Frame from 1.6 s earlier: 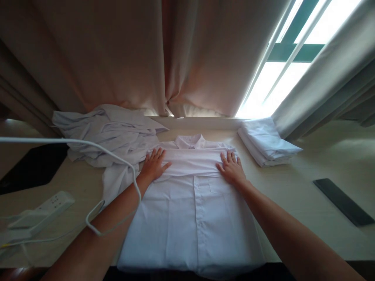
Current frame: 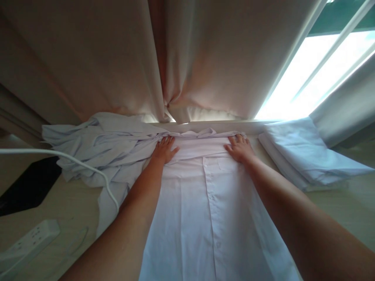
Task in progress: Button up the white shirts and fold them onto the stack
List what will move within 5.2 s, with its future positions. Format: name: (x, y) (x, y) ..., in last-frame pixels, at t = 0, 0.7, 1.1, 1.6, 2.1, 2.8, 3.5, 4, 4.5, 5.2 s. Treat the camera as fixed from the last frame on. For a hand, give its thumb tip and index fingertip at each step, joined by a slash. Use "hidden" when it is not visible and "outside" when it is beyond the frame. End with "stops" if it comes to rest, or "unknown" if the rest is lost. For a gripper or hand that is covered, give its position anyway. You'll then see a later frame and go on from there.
white button-up shirt: (205, 183) (205, 187) (207, 207) (209, 258) (212, 275) outside (215, 280) outside outside outside
right hand: (226, 145)/(230, 137) (229, 152)/(234, 141) (240, 178)/(245, 163) (261, 250)/(267, 221) outside/(267, 251) outside/(289, 277) outside outside outside unknown

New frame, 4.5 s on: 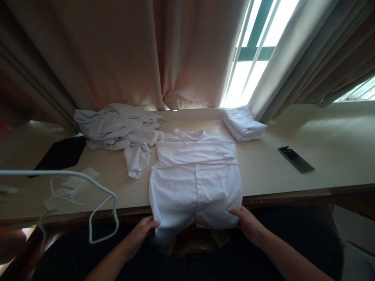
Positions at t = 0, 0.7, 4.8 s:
white button-up shirt: (196, 178) (195, 188) (193, 196)
right hand: (230, 209)/(227, 203) (248, 218)/(241, 218) (261, 261)/(257, 262)

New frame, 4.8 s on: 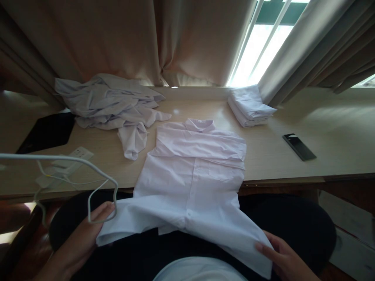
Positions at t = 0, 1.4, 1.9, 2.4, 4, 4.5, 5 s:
white button-up shirt: (193, 180) (191, 176) (189, 177) (190, 174) (194, 199) (193, 196) (196, 195)
left hand: (121, 213)/(125, 206) (134, 216)/(130, 214) (132, 213)/(129, 223) (133, 208)/(135, 208) (113, 271)/(105, 255) unknown

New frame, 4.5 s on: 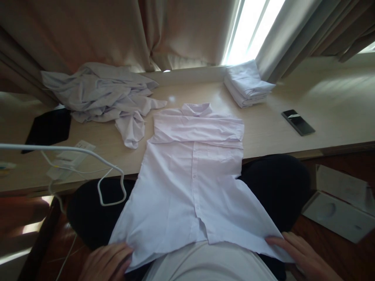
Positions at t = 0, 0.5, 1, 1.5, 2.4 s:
white button-up shirt: (195, 176) (195, 170) (195, 140) (198, 133) (203, 130)
right hand: (290, 262)/(270, 243) (299, 216)/(280, 207) (263, 100)/(256, 104) (236, 101)/(235, 105) (242, 112)/(248, 123)

